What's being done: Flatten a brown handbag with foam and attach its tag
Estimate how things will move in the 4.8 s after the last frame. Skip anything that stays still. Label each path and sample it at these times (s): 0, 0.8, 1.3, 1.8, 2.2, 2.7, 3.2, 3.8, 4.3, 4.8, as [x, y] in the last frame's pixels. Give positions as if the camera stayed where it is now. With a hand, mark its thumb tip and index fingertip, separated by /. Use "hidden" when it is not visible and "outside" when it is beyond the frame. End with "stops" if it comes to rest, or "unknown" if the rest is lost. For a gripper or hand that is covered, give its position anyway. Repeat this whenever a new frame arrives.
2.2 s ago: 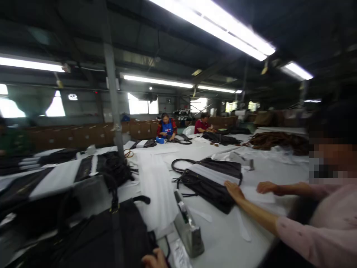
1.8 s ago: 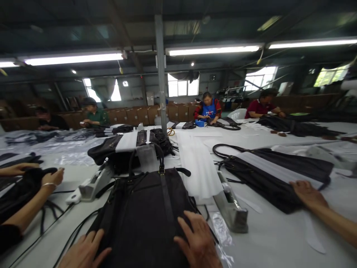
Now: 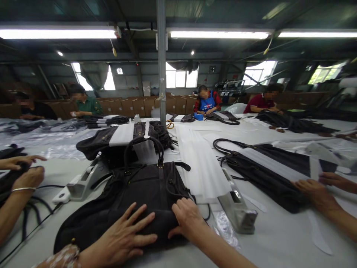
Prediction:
dark brown handbag: [133, 208] [137, 205] [138, 205] [139, 202] [137, 199] [141, 199] [140, 201] stops
left hand: [140, 249]/[157, 237] [137, 227]/[146, 212] [148, 223]/[147, 199] [142, 220]/[140, 215] [145, 221]/[143, 210] [135, 223]/[133, 206] [117, 217]/[122, 208] [89, 221]/[96, 219] [112, 227]/[124, 197] [102, 223]/[107, 206]
right hand: [168, 237]/[175, 214] [150, 204]/[158, 202] [158, 216]/[167, 205] [181, 215]/[186, 207] [159, 231]/[166, 202] [163, 224]/[170, 202] [171, 206]/[170, 209] [171, 207]/[173, 204] [170, 217]/[167, 202] [160, 218]/[163, 209]

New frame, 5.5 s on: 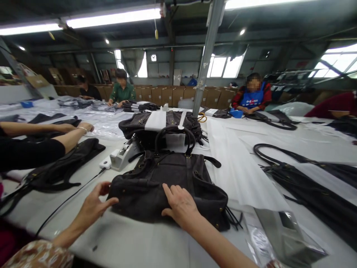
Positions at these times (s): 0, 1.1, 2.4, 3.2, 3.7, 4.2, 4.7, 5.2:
left hand: [120, 195]/[114, 183] [129, 213]/[132, 190] [140, 199]/[143, 185] [131, 206]/[132, 201] [150, 212]/[163, 196] [148, 210]/[168, 202] [151, 216]/[167, 206] [154, 221]/[167, 205]
right hand: [163, 214]/[163, 185] [170, 201]/[172, 200] [169, 211]/[173, 199] [172, 214]/[175, 206] [174, 213]/[173, 214] [213, 220]/[212, 212] [219, 223]/[212, 220] [203, 243]/[195, 211]

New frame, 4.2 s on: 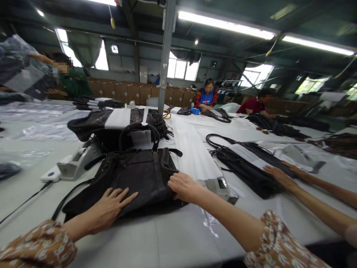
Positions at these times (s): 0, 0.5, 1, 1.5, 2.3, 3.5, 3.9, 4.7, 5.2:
dark brown handbag: [134, 182] [133, 185] [136, 183] [138, 181] [134, 186] [130, 199] [131, 197] [128, 200] [132, 195]
left hand: [116, 208]/[136, 194] [120, 213]/[136, 198] [123, 216]/[135, 197] [117, 217]/[135, 189] [111, 207]/[136, 196] [104, 230]/[134, 225] [108, 242]/[126, 211] [102, 211]/[111, 195] [67, 215]/[71, 200]
right hand: [175, 197]/[174, 190] [180, 198]/[175, 197] [169, 217]/[161, 194] [168, 196]/[161, 188] [166, 204]/[158, 197] [159, 231]/[156, 215] [130, 231]/[131, 214] [121, 239]/[131, 204] [127, 218]/[131, 204]

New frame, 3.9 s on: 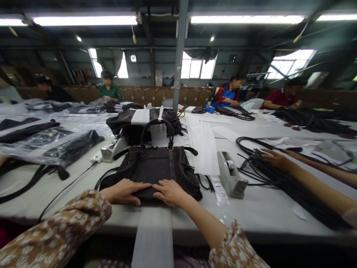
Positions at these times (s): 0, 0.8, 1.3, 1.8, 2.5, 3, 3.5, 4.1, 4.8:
dark brown handbag: [153, 173] [151, 175] [154, 174] [153, 172] [159, 157] [163, 155] [162, 158] [164, 156] [166, 156]
left hand: [139, 201]/[150, 183] [135, 178]/[139, 170] [112, 180]/[113, 173] [140, 144]/[141, 131] [176, 169]/[186, 170] [180, 164]/[180, 167] [185, 172]/[186, 174] [184, 166]/[184, 170] [185, 168]/[184, 156]
right hand: [154, 194]/[153, 186] [148, 199]/[153, 180] [151, 186]/[153, 180] [150, 193]/[153, 179] unknown

